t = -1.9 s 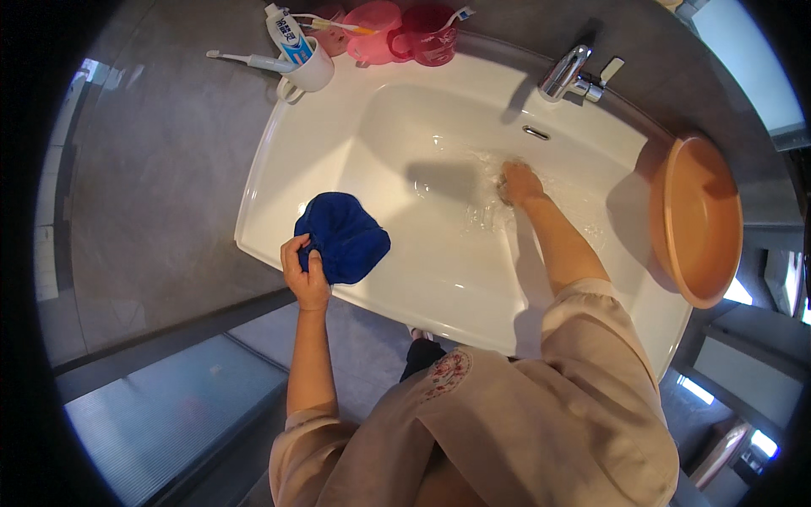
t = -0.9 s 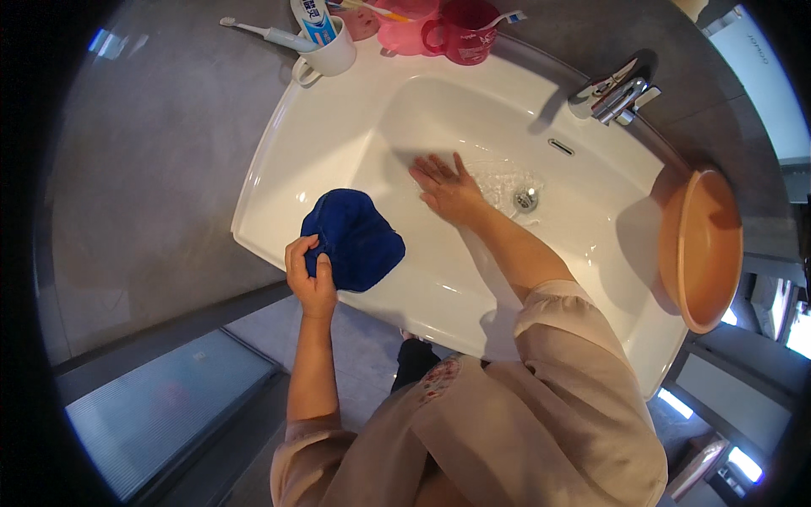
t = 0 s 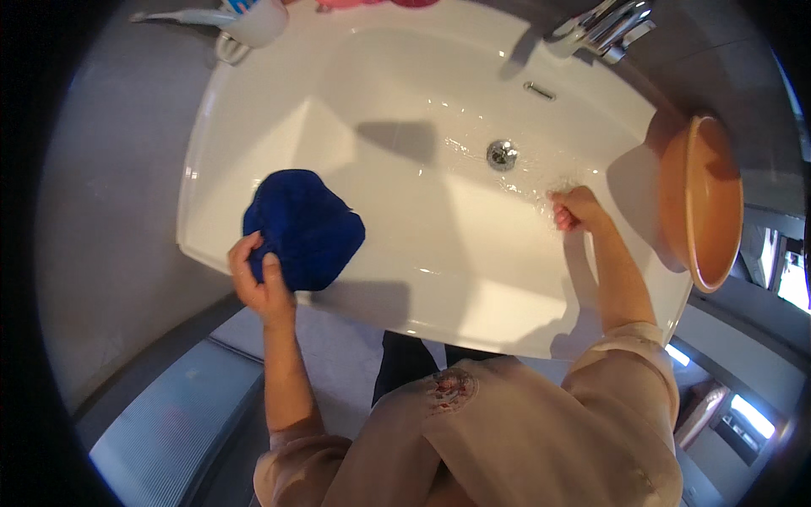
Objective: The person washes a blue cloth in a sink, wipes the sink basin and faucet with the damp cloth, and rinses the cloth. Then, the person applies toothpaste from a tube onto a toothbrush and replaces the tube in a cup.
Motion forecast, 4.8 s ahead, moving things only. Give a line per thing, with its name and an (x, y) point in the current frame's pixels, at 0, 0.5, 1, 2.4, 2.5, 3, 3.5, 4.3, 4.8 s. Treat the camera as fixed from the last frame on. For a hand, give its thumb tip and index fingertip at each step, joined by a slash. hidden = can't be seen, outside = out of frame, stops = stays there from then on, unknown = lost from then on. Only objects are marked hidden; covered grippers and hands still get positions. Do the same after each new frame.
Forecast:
blue cloth: (304, 228) (288, 242) (282, 259) (295, 227) (294, 226) (288, 219) (288, 220) (292, 219) (295, 225)
left hand: (267, 255)/(255, 235) (245, 271)/(222, 254) (233, 292)/(206, 275) (262, 273)/(250, 262) (261, 273)/(252, 262) (264, 264)/(256, 252) (266, 264)/(252, 245) (267, 263)/(250, 241) (275, 272)/(247, 249)
right hand: (549, 190)/(558, 208) (548, 189)/(562, 209) (561, 168)/(568, 212) (399, 64)/(414, 92) (418, 73)/(432, 102) (421, 69)/(433, 98) (439, 81)/(450, 110) (416, 139)/(399, 116) (396, 144)/(383, 118)

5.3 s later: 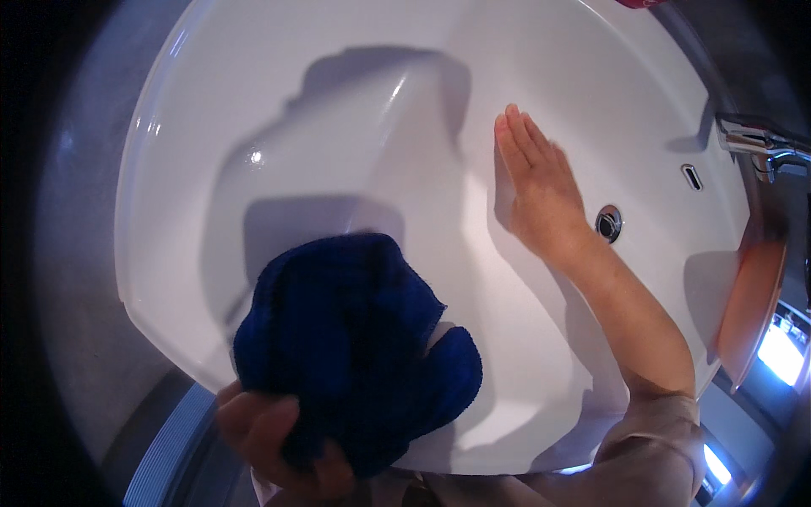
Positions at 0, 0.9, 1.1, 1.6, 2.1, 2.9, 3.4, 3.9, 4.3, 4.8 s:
blue cloth: (352, 349) (229, 283) (211, 278) (195, 288) (199, 293) (194, 292) (193, 289) (190, 289) (187, 279) (206, 279)
left hand: (334, 439)/(279, 394) (182, 341)/(170, 297) (174, 336)/(158, 285) (168, 337)/(154, 291) (169, 336)/(158, 292) (164, 333)/(157, 292) (164, 329)/(157, 293) (161, 325)/(152, 288) (155, 318)/(148, 283) (166, 303)/(122, 257)
right hand: (513, 187)/(502, 130) (629, 402)/(633, 383) (620, 401)/(623, 380) (618, 408)/(620, 380) (626, 403)/(624, 376) (627, 404)/(624, 377) (621, 408)/(624, 379) (616, 409)/(624, 381) (612, 408)/(623, 381) (612, 402)/(622, 381)

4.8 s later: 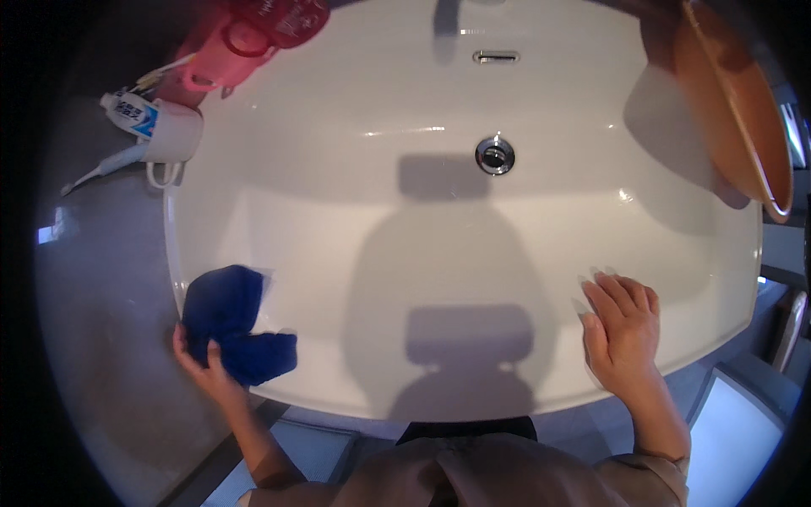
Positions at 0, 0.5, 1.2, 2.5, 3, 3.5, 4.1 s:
blue cloth: (232, 327) (249, 301) (233, 389) (301, 336) (274, 345) (269, 395) (269, 395)
white and blue toothpaste tube: (132, 114) (132, 114) (132, 114) (159, 90) hidden (218, 433) (247, 445)
small white toothpaste cap: (106, 101) (106, 101) (106, 101) (149, 62) hidden (192, 392) (216, 407)
left hand: (209, 339)/(183, 325) (215, 315)/(205, 299) (124, 400)/(120, 372) (172, 79)/(176, 86) unknown
right hand: (590, 316)/(594, 287) (590, 288)/(589, 277) (365, 326)/(328, 248) (354, 335)/(348, 307) (311, 323)/(311, 308) (197, 342)/(244, 347) (246, 398)/(235, 386)

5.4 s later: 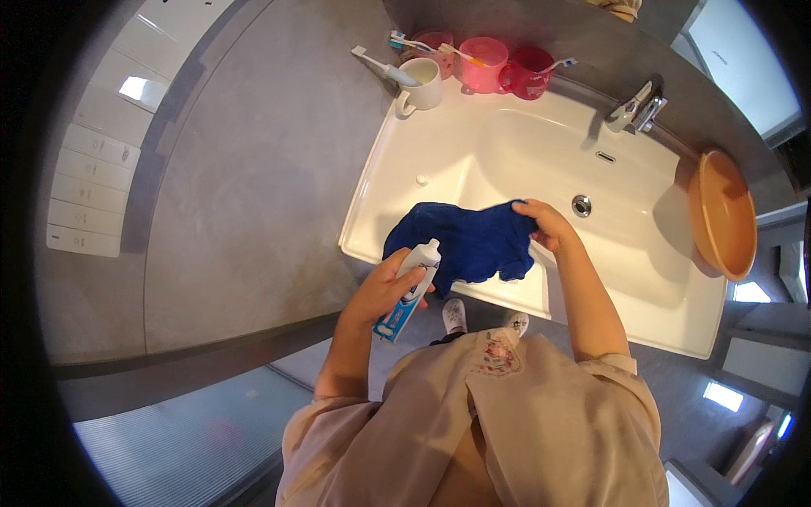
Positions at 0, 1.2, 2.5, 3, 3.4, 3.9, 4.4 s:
blue cloth: (465, 242) (465, 236) (449, 238) stops
white and blue toothpaste tube: (408, 292) (444, 271) (372, 312) (367, 317) (380, 295) (403, 277) (442, 196)
small white toothpaste cap: (422, 180) (422, 180) (422, 180) (422, 180) (393, 230) (429, 228) (465, 186)
left hand: (425, 270)/(430, 260) (461, 261)/(455, 262) (381, 292)/(383, 289) (377, 298)/(379, 300) (390, 276)/(394, 268) (418, 255)/(420, 249) (451, 203)/(439, 199)
right hand: (512, 211)/(509, 213) (508, 222)/(491, 225) (450, 160)/(451, 166) (430, 162)/(428, 152) (406, 232)/(388, 223) (418, 217)/(435, 223) (464, 170)/(477, 185)

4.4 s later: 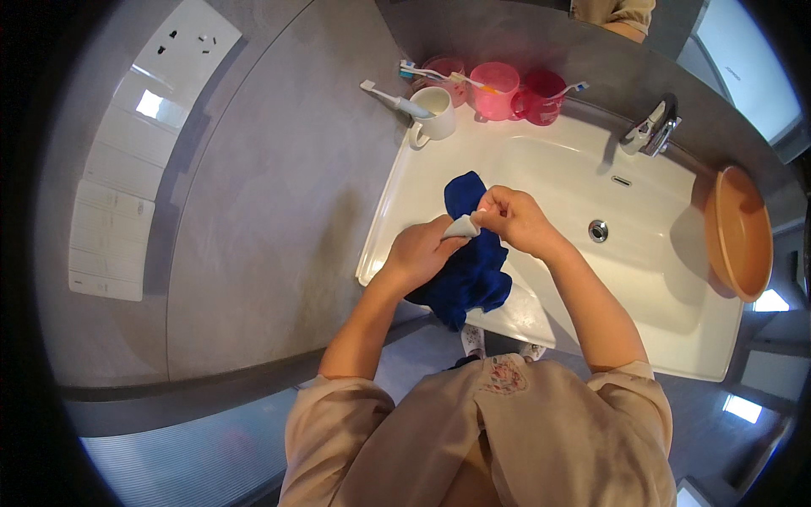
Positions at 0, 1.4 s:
white and blue toothpaste tube: (454, 232) (426, 56)
small white toothpaste cap: (476, 222) (396, 32)
left hand: (463, 239)/(451, 235) (420, 41)/(412, 39)
right hand: (474, 206)/(489, 220) (541, 269)/(538, 282)

